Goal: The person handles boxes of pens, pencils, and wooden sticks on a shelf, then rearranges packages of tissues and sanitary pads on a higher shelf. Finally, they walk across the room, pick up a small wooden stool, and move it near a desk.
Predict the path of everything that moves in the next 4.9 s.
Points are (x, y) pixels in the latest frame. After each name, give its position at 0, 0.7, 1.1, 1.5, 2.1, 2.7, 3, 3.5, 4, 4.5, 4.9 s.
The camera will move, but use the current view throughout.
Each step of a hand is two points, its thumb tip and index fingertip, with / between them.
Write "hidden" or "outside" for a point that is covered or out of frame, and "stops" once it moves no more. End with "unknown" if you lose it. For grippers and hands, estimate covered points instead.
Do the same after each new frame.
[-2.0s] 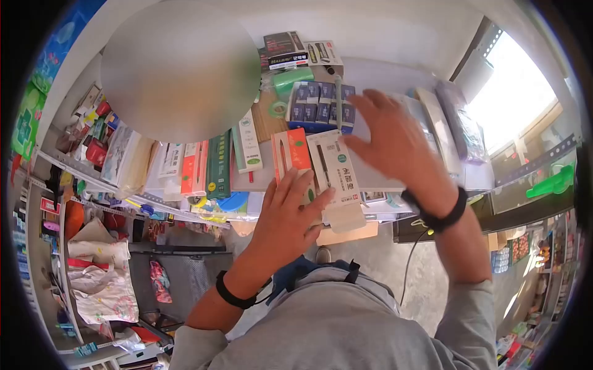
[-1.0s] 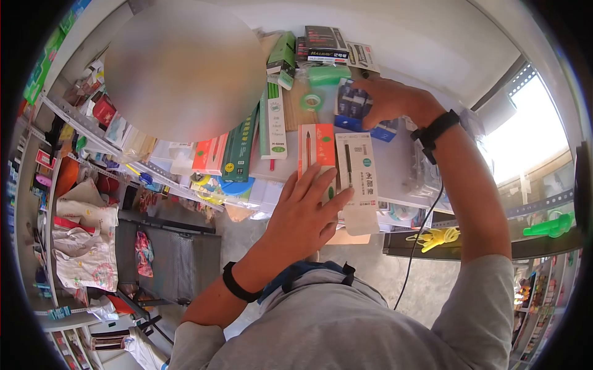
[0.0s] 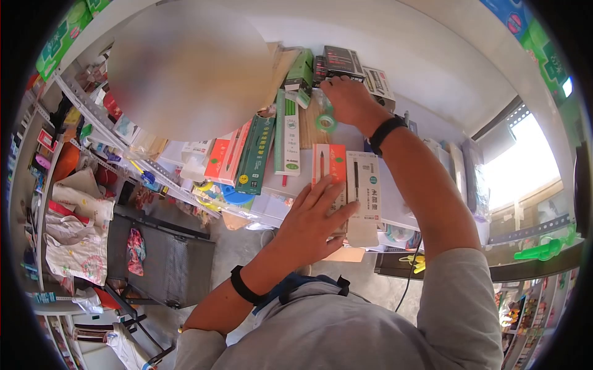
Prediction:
stack of green tape rolls: (324, 96) (504, 152) (508, 174) (454, 114) (442, 123) stops
small green tape roll: (325, 122) (325, 122) (325, 122) (325, 122) (325, 122) (410, 88) (466, 103) (448, 108) stops
orange and white pen box: (329, 166) (330, 166) (332, 164) (331, 164) (329, 167) (328, 166) (329, 166) (330, 166) (330, 166) (343, 170) (357, 175)
white pen box: (363, 188) (363, 188) (363, 188) (363, 188) (363, 188) (363, 188) (363, 188) (363, 188) (363, 188) (363, 188) (387, 186)
right hand: (335, 105)/(328, 89) (513, 143)/(515, 138) (514, 167)/(519, 163) (454, 112)/(463, 101) (379, 103)/(384, 91) (407, 100)/(409, 83) (463, 107)/(466, 100) (445, 113)/(450, 106) (444, 114)/(452, 105) (394, 229)/(407, 187) (364, 240)/(378, 198)

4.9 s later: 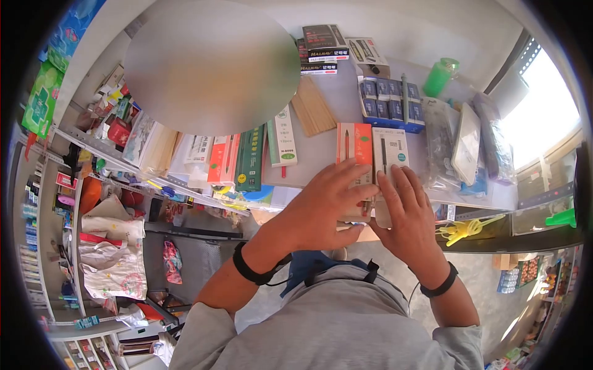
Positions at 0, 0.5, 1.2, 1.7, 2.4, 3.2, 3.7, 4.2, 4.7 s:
orange and white pen box: (354, 153) (354, 160) (340, 159) (333, 146) (332, 136) stops
white pen box: (391, 159) (391, 160) (377, 160) (369, 157) stops
pack of wooden sticks: (312, 107) (309, 93) (302, 137) (297, 147) stops
white marker box: (369, 56) (369, 56) (369, 56) (369, 56) (369, 56) (369, 56) (369, 56) (368, 55) (354, 56)
left hand: (358, 219)/(376, 190) (323, 129)/(331, 111) (310, 197)/(317, 165) (357, 223)/(365, 183) (360, 213)/(372, 167) (346, 195)/(365, 166) stops
right hand: (374, 221)/(380, 174) (368, 215)/(359, 184) (359, 214)/(351, 186) (387, 175)/(394, 140) (392, 114)/(364, 95) (384, 118)/(366, 104) (401, 74)/(397, 54) (380, 60)/(379, 50) (374, 56)/(369, 41)

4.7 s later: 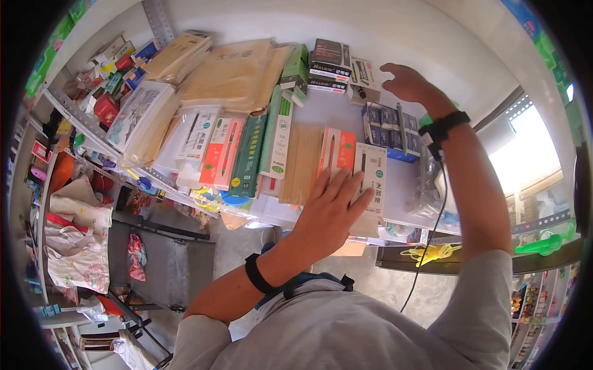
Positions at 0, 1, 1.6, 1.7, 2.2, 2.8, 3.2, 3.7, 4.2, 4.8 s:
orange and white pen box: (336, 155) (346, 169) (345, 168) (344, 169) (346, 165) (210, 153) (223, 148) (223, 144) (216, 145) (216, 145)
white pen box: (370, 179) (371, 182) (376, 184) (377, 182) (387, 186) (377, 187) (363, 186) (347, 176) stops
dark green pencil box: (248, 154) (248, 154) (248, 154) (248, 154) (248, 154) (248, 154) (248, 154) (248, 154) (251, 146) (245, 142)
left hand: (346, 212)/(368, 192) (327, 223)/(352, 191) (324, 222)/(344, 195) (302, 214)/(311, 182) (330, 213)/(346, 186) (193, 198)/(183, 174) (206, 195)/(209, 171) (249, 213)/(257, 186) (262, 196)/(262, 182) (251, 192)/(254, 173)
right hand: (385, 85)/(382, 70) (367, 237)/(375, 203) (377, 226)/(389, 199) (378, 225)/(390, 199) (394, 226)/(407, 200) (381, 230)/(389, 206) (368, 234)/(371, 208) (353, 224)/(352, 189) stops

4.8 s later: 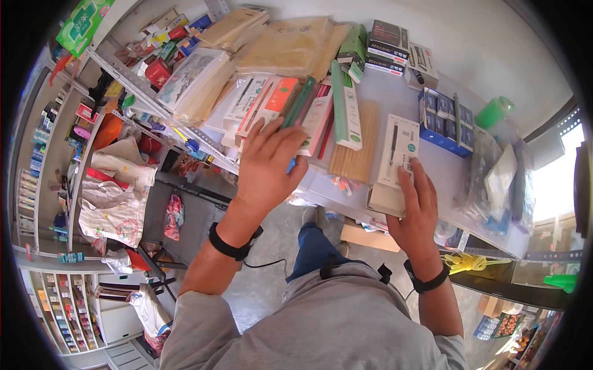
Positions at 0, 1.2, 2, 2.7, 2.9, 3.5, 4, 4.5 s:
white pen box: (398, 155) (393, 158) (373, 172) stops
dark green pencil box: (297, 107) (304, 111) (291, 98) (281, 117) (284, 121) (294, 110) stops
light green and white pencil box: (347, 106) (347, 106) (368, 102) (367, 116) (360, 125) (359, 125) (402, 131) (398, 171)
pink and white pencil box: (317, 118) (321, 118) (304, 113) (301, 134) (302, 136) (311, 132) (310, 135) (310, 128)
left hand: (298, 157)/(303, 137) (303, 160)/(317, 139) (289, 142)/(295, 117) (274, 175)/(284, 151) (282, 180)/(295, 156) (300, 174)/(311, 145) stops
right hand: (397, 208)/(403, 168) (388, 209)/(403, 168) (372, 111)/(382, 96) (381, 153)/(394, 124) (361, 161)/(375, 127) (364, 153)/(381, 125) (443, 141)/(421, 128) (418, 238)/(396, 189)

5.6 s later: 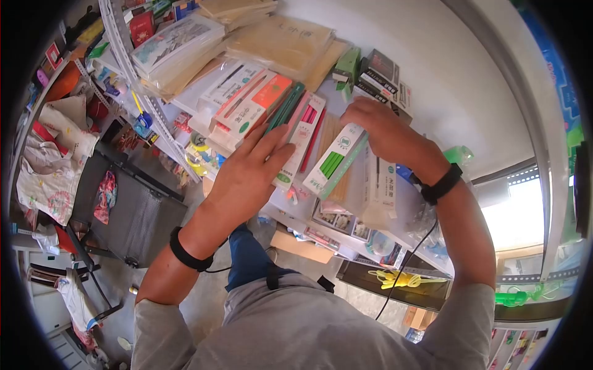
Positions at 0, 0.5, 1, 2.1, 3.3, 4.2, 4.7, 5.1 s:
dark green pencil box: (284, 108) (287, 108) (285, 106) (295, 122) (269, 166) (283, 235) (283, 221) (277, 139)
light green and white pencil box: (336, 159) (351, 147) stops
red pencil: (312, 142) (312, 142) (319, 128) (359, 176) (366, 208) (347, 255) (359, 268) (311, 186)
left hand: (266, 177)/(290, 146) (263, 173)/(290, 145) (262, 168)/(289, 141) (290, 198)/(310, 156) (262, 199)/(247, 171) (261, 220)/(285, 197) (259, 207)/(263, 192) (266, 213)/(269, 198)
right hand: (370, 134)/(347, 126) (351, 159)/(346, 150) (312, 171)/(306, 166) (348, 229)/(346, 222) (330, 199)/(332, 188) (318, 264)/(299, 245) (313, 256)/(313, 230) (283, 190)/(279, 174)

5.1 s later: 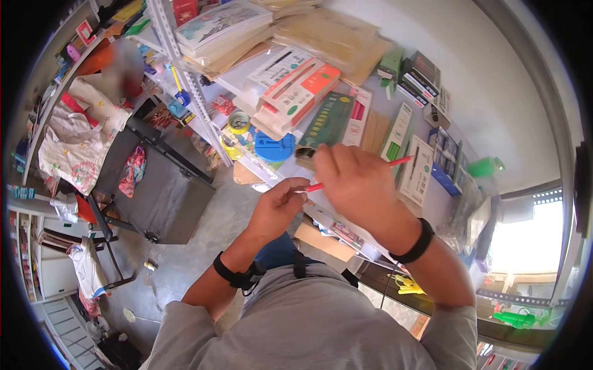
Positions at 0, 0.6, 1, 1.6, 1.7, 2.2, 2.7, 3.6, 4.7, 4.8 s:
pack of wooden sticks: (374, 134) (374, 134) (374, 134) (374, 134) (374, 134) (374, 134) (387, 159) (395, 145) (454, 188) (451, 200)
red pencil: (357, 174) (349, 182) (347, 175) (406, 180) (431, 191) (445, 227) (414, 202) (418, 213) (441, 250) (435, 254)
left hand: (304, 199)/(307, 185) (332, 191)/(329, 178) (329, 192)/(328, 181) (335, 162)/(330, 172) (324, 159)/(322, 171) (314, 157)/(319, 175) (366, 185)/(363, 195) (358, 163)/(360, 174) (422, 222)/(420, 230) (424, 228)/(420, 235)
right hand: (328, 175)/(327, 158) (316, 177)/(317, 166) (315, 174)/(316, 157) (400, 180)/(406, 161) (422, 185)/(426, 170) (464, 197)/(440, 204) (401, 201)/(417, 178) (405, 203)/(433, 182) (443, 222)/(439, 208) (442, 226)/(438, 212)

